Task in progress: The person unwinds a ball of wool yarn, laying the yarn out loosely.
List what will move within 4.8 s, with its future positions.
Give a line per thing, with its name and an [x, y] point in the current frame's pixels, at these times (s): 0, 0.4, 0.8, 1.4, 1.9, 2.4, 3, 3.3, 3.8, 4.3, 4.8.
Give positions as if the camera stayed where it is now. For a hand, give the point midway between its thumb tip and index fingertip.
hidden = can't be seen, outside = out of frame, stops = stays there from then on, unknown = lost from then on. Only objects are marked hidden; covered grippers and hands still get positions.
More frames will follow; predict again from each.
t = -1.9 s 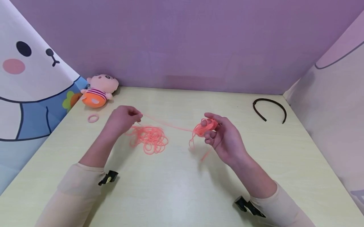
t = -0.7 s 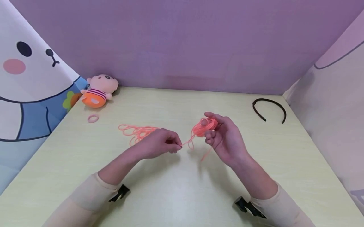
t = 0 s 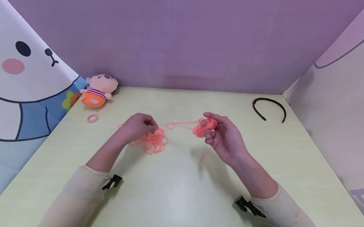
left hand: [155, 129] [145, 112] [134, 101] [124, 98] [162, 127] [178, 153] [168, 142] [160, 128] [148, 109] [142, 101] [138, 100]
right hand: [207, 116] [205, 118] [209, 115] [215, 113] [210, 115] [210, 114] [210, 114] [203, 120] [201, 123] [205, 120] [208, 116]

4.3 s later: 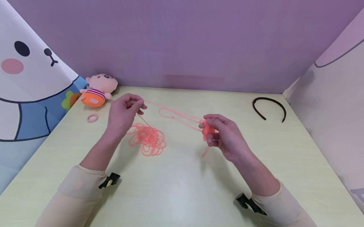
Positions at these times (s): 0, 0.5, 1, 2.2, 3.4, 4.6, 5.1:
coral pink wool yarn: [207, 129] [208, 127] [206, 128] [208, 126] [205, 129] [212, 123] [208, 124]
left hand: [142, 101] [138, 100] [145, 120] [176, 155] [142, 100] [109, 87] [157, 109]
right hand: [205, 120] [208, 116] [207, 116] [211, 114] [211, 118] [217, 112] [215, 111]

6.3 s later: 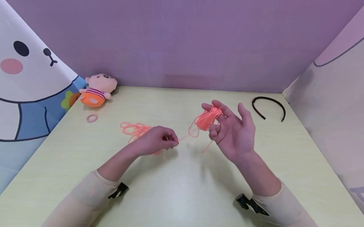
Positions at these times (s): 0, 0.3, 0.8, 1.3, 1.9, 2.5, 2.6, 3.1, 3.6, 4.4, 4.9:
coral pink wool yarn: [208, 119] [202, 127] [199, 135] [204, 130] [211, 123] [213, 120] [213, 121] [205, 124] [204, 125] [207, 123] [206, 123]
left hand: [176, 145] [164, 129] [147, 104] [135, 91] [135, 96] [152, 155] [149, 152] [171, 139] [180, 144] [170, 131] [174, 149]
right hand: [224, 103] [212, 110] [198, 123] [203, 118] [214, 111] [219, 108] [219, 108] [212, 111] stops

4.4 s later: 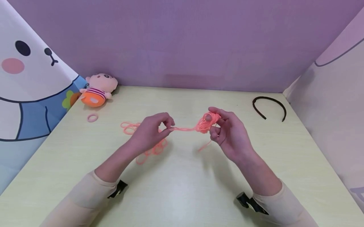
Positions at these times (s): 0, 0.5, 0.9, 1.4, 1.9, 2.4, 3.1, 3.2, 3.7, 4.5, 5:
coral pink wool yarn: [207, 122] [207, 122] [202, 126] [202, 126] [202, 126] [205, 123] [208, 121] [206, 122] [200, 124] [199, 126] [202, 127]
left hand: [170, 131] [174, 149] [186, 138] [187, 160] [190, 148] [176, 175] [177, 158] [182, 147] [184, 138] [173, 130] [177, 140]

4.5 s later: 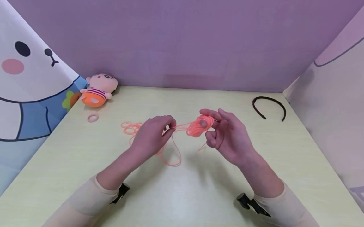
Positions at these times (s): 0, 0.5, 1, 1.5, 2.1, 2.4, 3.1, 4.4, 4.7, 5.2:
coral pink wool yarn: [200, 126] [202, 127] [199, 131] [196, 135] [200, 132] [205, 128] [214, 119] [205, 124] [205, 124] [203, 127]
left hand: [173, 131] [177, 141] [180, 152] [187, 147] [166, 117] [163, 115] [152, 169] [190, 161] [184, 155] [185, 152]
right hand: [209, 110] [211, 110] [210, 113] [207, 116] [200, 119] [204, 116] [219, 106] stops

